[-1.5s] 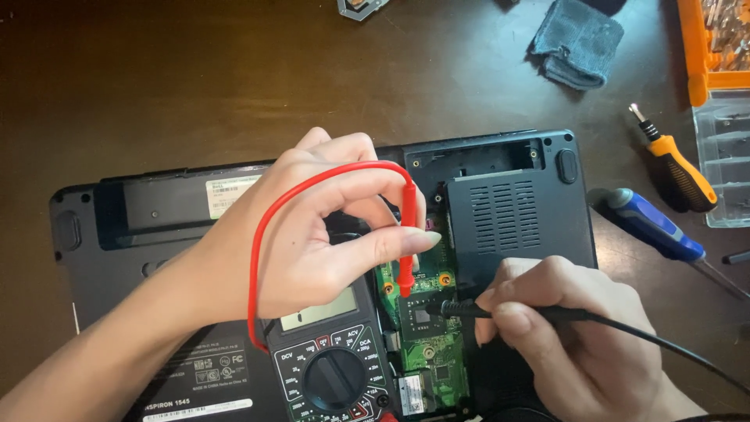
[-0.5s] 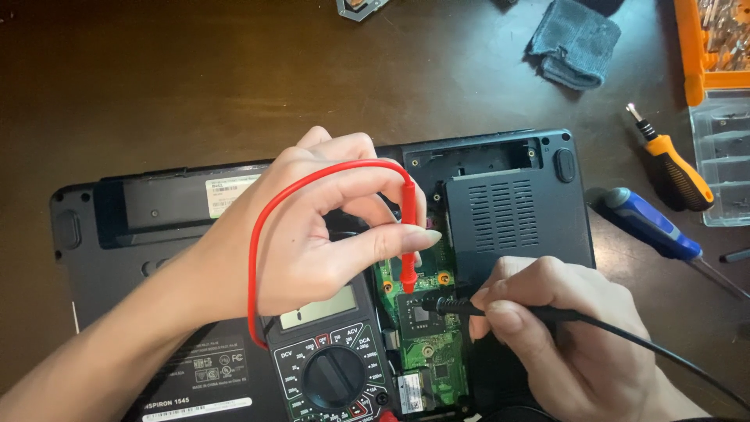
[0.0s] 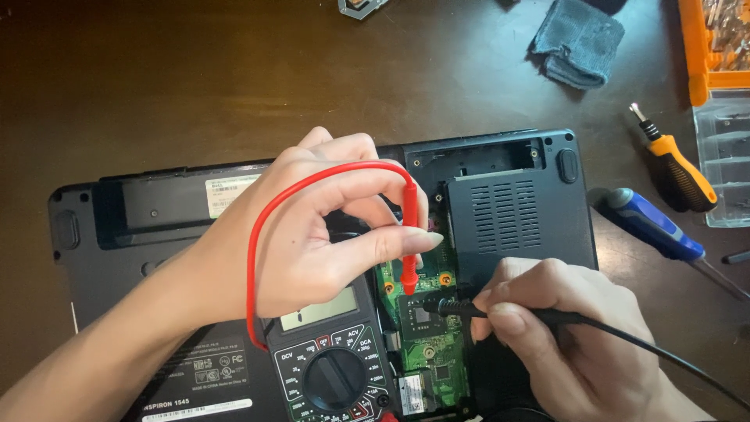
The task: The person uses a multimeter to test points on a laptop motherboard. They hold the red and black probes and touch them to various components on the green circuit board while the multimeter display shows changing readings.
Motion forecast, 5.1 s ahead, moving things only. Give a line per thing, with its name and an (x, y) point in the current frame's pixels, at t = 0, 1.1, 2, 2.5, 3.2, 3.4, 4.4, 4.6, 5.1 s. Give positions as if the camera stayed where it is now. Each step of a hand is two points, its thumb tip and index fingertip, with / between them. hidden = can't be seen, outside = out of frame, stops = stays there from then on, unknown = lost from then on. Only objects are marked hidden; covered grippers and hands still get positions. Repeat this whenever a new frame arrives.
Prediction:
left hand: (429, 243)/(419, 239) (431, 247)/(420, 240) (433, 249)/(417, 250) (434, 248)/(414, 247) (433, 247)/(413, 249) (432, 246)/(413, 248) (432, 249)/(410, 249) (435, 257)/(409, 263) (437, 259)/(416, 262)

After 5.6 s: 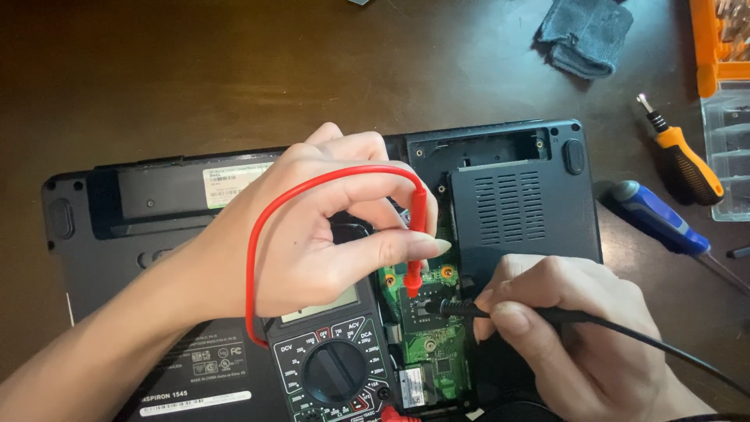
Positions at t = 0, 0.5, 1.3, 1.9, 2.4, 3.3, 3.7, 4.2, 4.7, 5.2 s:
red multimeter probe: (416, 243) (416, 242) (415, 242) (415, 242) (417, 247) (419, 252) (419, 252) (419, 251) (421, 263) (423, 262)
left hand: (440, 253)/(421, 251) (440, 250)/(417, 252) (442, 252)/(418, 251) (443, 251)/(416, 251) (445, 255)/(421, 260) (445, 260)/(424, 263) (447, 257)/(416, 268) (447, 259)/(415, 269) (446, 277)/(423, 284) (445, 278)/(427, 273)

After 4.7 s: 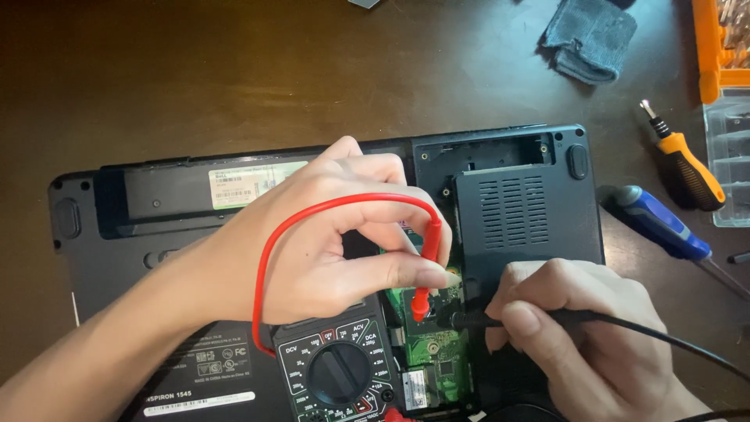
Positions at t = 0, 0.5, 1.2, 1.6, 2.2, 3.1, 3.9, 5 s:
black multimeter probe: (510, 318) (510, 318) (513, 321) (513, 320) (513, 319) (527, 310) (523, 312) (555, 302)
left hand: (453, 281)/(429, 288) (452, 282)/(433, 277) (458, 288)/(438, 284) (454, 287)/(439, 283) (455, 286)/(439, 279) (453, 261)/(427, 280) (455, 268)/(437, 276) (467, 278)/(433, 320)
right hand: (511, 303)/(507, 321) (513, 304)/(504, 322) (515, 307)/(507, 327) (512, 309)/(506, 326) (512, 306)/(503, 324) (528, 287)/(514, 317) (523, 291)/(516, 322) (562, 259)/(543, 312)

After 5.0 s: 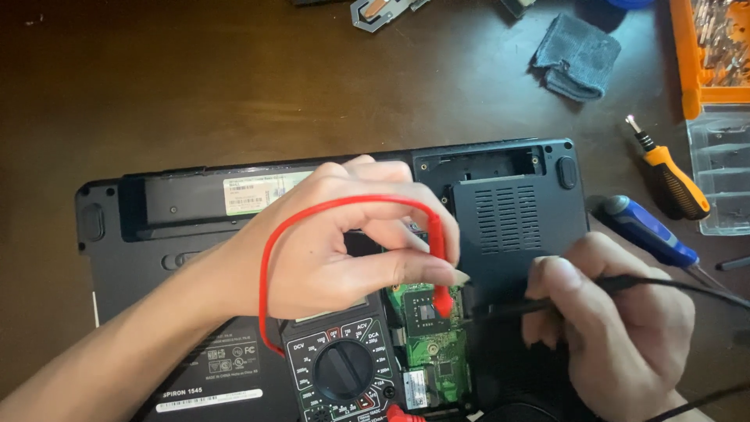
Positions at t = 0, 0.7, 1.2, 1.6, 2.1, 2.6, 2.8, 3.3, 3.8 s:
black multimeter probe: (546, 300) (532, 303) (530, 305) (528, 306) (526, 308) (538, 310) (533, 311) stops
left hand: (462, 273)/(432, 313) (465, 277)/(447, 280) (463, 272)/(438, 288) (463, 272)/(443, 274) (459, 273)/(438, 274) (462, 267)/(438, 267) (464, 265)/(433, 267) (469, 273)/(438, 275) (466, 273)/(446, 283)
right hand: (552, 259)/(536, 310) (525, 274)/(512, 308) (523, 278)/(517, 311) (522, 278)/(517, 314) (520, 280)/(520, 318) (538, 278)/(529, 319) (532, 284)/(517, 313) (523, 285)/(529, 321) (522, 292)/(527, 326)

